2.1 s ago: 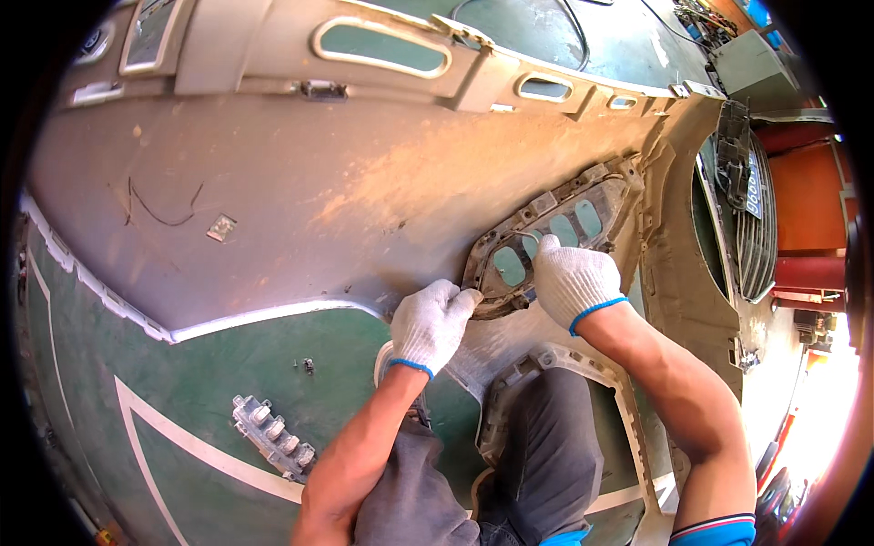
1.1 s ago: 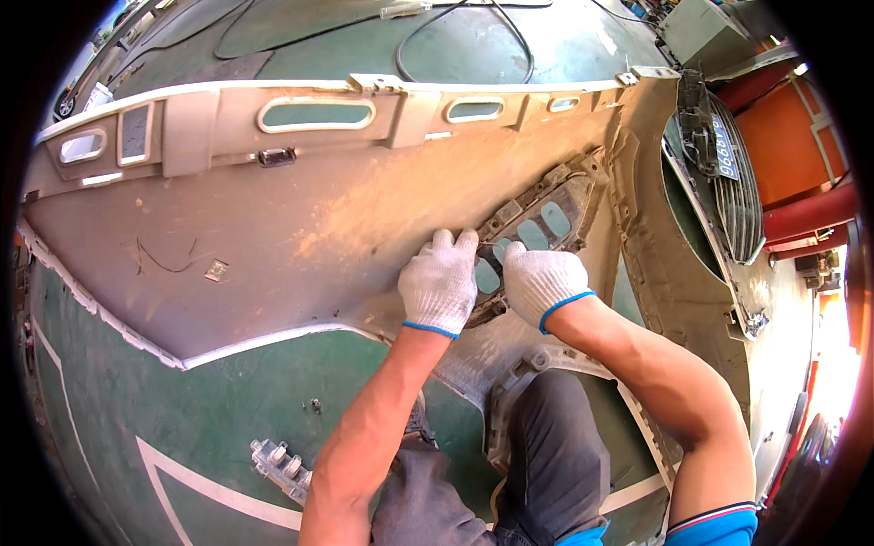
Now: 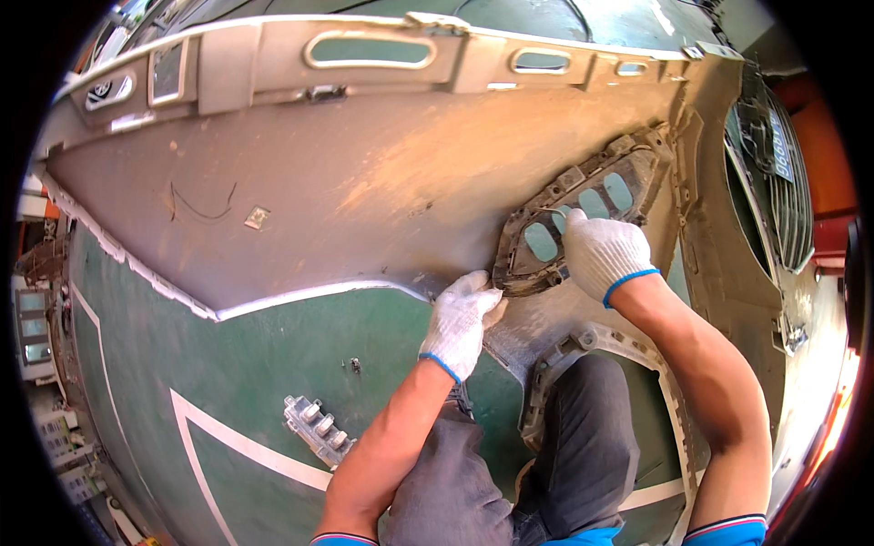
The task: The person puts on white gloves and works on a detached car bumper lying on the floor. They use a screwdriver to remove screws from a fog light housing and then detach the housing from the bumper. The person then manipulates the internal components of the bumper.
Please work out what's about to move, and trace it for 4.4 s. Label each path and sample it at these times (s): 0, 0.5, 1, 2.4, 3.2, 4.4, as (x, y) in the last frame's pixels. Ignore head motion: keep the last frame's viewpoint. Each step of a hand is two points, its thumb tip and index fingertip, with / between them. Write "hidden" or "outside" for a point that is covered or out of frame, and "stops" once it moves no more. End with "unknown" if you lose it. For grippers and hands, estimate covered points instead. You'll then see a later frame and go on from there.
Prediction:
dusty car bumper: (471, 184) (464, 187) (472, 187) (514, 171) (509, 172) (505, 171)
metal pry tool: (559, 212) (563, 213) (567, 216) (630, 157) (624, 170) (564, 219)
left hand: (492, 292)/(495, 281) (486, 284)/(495, 290) (487, 290)/(492, 293) (525, 236)/(532, 212) (529, 239)/(535, 217) (521, 239)/(527, 206)
right hand: (579, 239)/(584, 234) (587, 240)/(592, 234) (584, 242)/(593, 239) (641, 175)/(658, 176) (635, 179)/(652, 183) (566, 243)/(587, 247)

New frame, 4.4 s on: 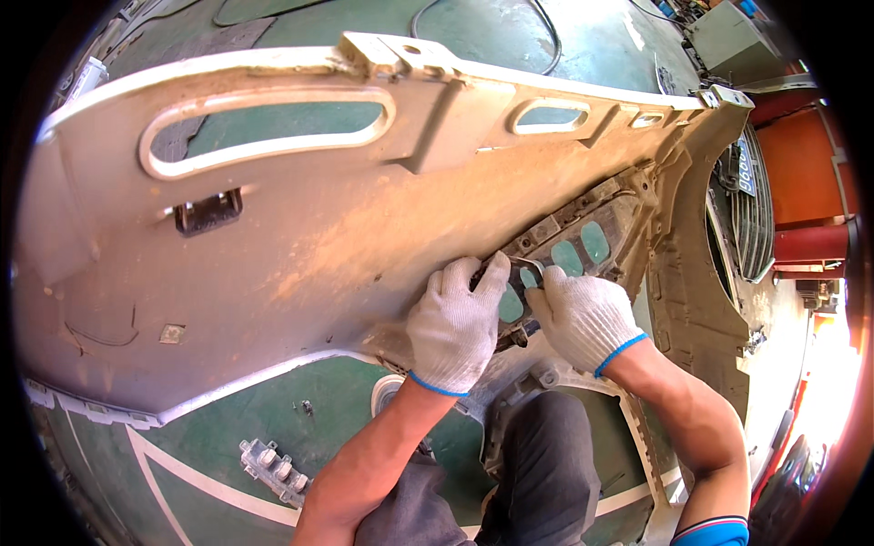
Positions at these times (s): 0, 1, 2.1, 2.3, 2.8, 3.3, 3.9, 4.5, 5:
dusty car bumper: (471, 212) (463, 205) (475, 207) (477, 209) (473, 194) (486, 202) (573, 217) (660, 283) (683, 231)
metal pry tool: (534, 266) (518, 266) (596, 228) (593, 226) (584, 224) (586, 337) (606, 374) (664, 250) (653, 207)
left hand: (486, 291)/(495, 256) (485, 275)/(487, 262) (494, 276)/(489, 264) (492, 275)/(491, 265) (489, 270)/(486, 259) (486, 275)/(483, 255) (544, 274)/(547, 230) (634, 121)/(603, 93) (660, 128)/(644, 105)
right hand: (536, 294)/(557, 296) (541, 300)/(550, 293) (594, 253)/(614, 259) (597, 257)/(611, 259) (595, 259)/(602, 257) (583, 355)/(585, 346) (608, 390)/(610, 381) (668, 268)/(673, 274) (657, 219)/(676, 225)

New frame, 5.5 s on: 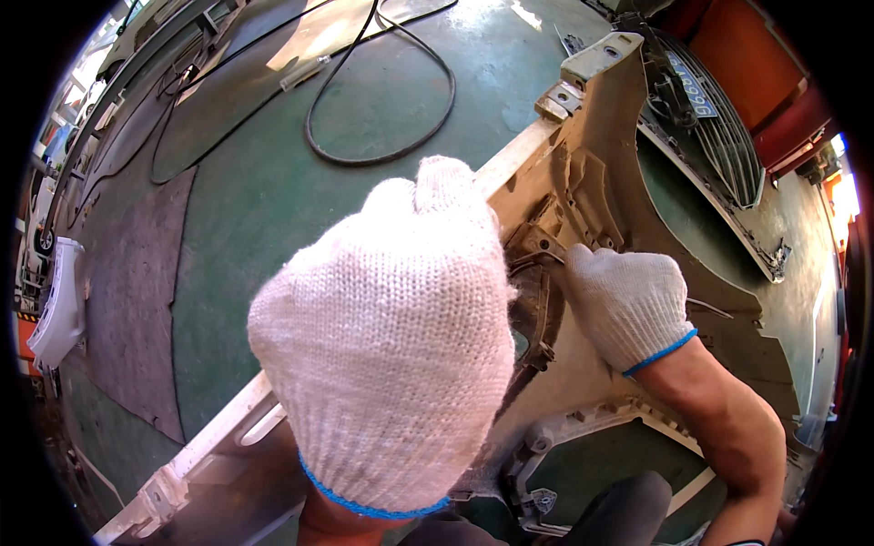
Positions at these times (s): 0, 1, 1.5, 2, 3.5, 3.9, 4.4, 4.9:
dusty car bumper: (574, 366) (580, 414) (570, 412) (556, 427) (632, 343) (669, 244) (660, 242) (654, 248)
metal pry tool: (557, 258) (547, 257) (580, 254) (546, 270) (599, 449) (592, 272) (558, 268) (545, 267)
left hand: (472, 221)/(447, 198) (471, 227)/(451, 216) (471, 223)/(444, 212) (480, 227)/(445, 206) (458, 272)/(426, 259) (533, 229)/(488, 182) (518, 226)/(498, 201) (514, 237)/(488, 211)
right hand: (564, 275)/(593, 279) (560, 279)/(567, 287) (586, 276)/(598, 284) (550, 299)/(565, 302) (597, 472)/(584, 463) (594, 286)/(583, 305) (554, 275)/(565, 312) (545, 275)/(554, 309)

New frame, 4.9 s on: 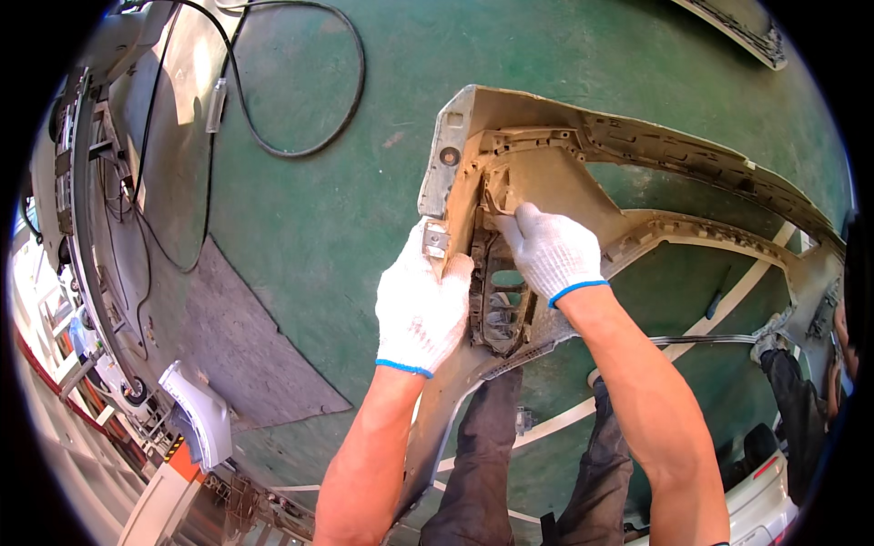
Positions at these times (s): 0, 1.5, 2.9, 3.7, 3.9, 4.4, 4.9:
dusty car bumper: (574, 202) (580, 225) (593, 206) (535, 185) (535, 183) (557, 203) (566, 207)
metal pry tool: (505, 209) (496, 211) (523, 207) (505, 213) stops
left hand: (461, 260)/(440, 228) (461, 256)/(445, 228) (451, 267)/(438, 254) (464, 262)/(447, 234) (464, 263)/(447, 231) (462, 264)/(447, 242) (458, 265)/(442, 247)
right hand: (506, 222)/(526, 234) (490, 214)/(473, 245) (524, 223)/(533, 231) (515, 220)/(531, 226) (512, 219)/(532, 226) (507, 226)/(513, 234) (515, 229)/(521, 230)

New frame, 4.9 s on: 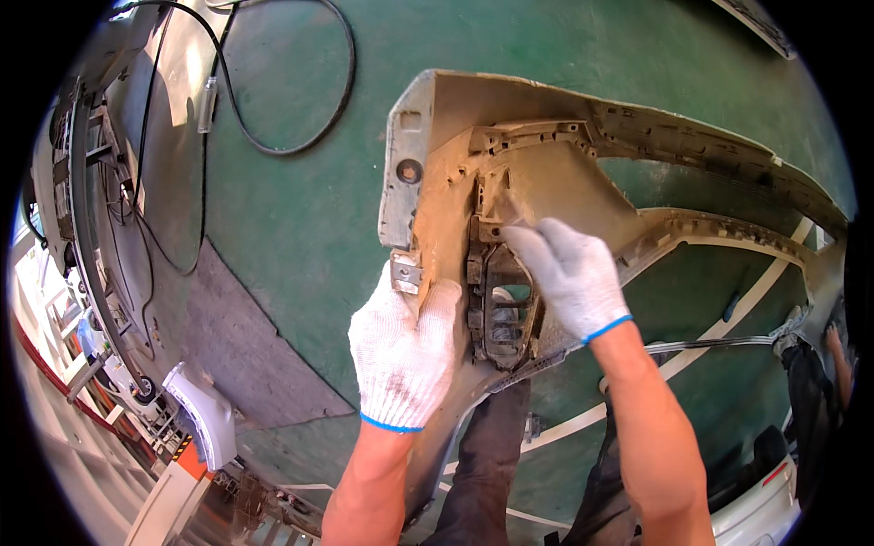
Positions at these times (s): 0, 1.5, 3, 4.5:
dusty car bumper: (580, 212) (535, 195) (601, 184) (561, 233)
metal pry tool: (516, 216) (573, 258) (532, 198) (535, 178)
left hand: (448, 283)/(431, 260) (477, 345)/(441, 275) (456, 322)/(444, 292) (455, 311)/(441, 287)
right hand: (520, 236)/(528, 236) (567, 252)/(567, 249) (537, 207)/(547, 228) (543, 182)/(573, 190)

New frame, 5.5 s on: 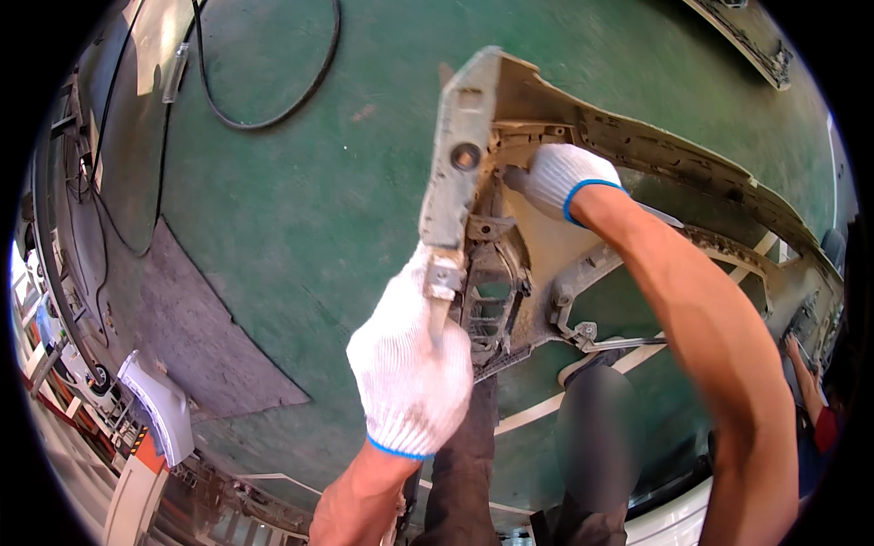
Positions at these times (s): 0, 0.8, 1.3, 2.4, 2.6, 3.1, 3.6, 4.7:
dusty car bumper: (553, 246) (555, 281) (544, 279) (533, 304) (533, 293) (552, 267) stops
metal pry tool: (516, 176) (506, 196) (496, 189) (614, 199) (605, 198) (540, 184) (515, 179) (516, 179)
left hand: (438, 316)/(432, 263) (427, 313)/(414, 265) (430, 310)/(416, 247) (431, 302)/(433, 238) (424, 294)/(427, 238) (441, 307)/(420, 260) (423, 318)/(413, 257) (445, 312)/(395, 237)
right hand: (513, 176)/(542, 183) (507, 199)/(532, 215) (507, 196)/(531, 204) (512, 182)/(518, 184) (501, 180)/(514, 186) (534, 182)/(558, 194) (515, 182)/(541, 193) (511, 184)/(535, 196)

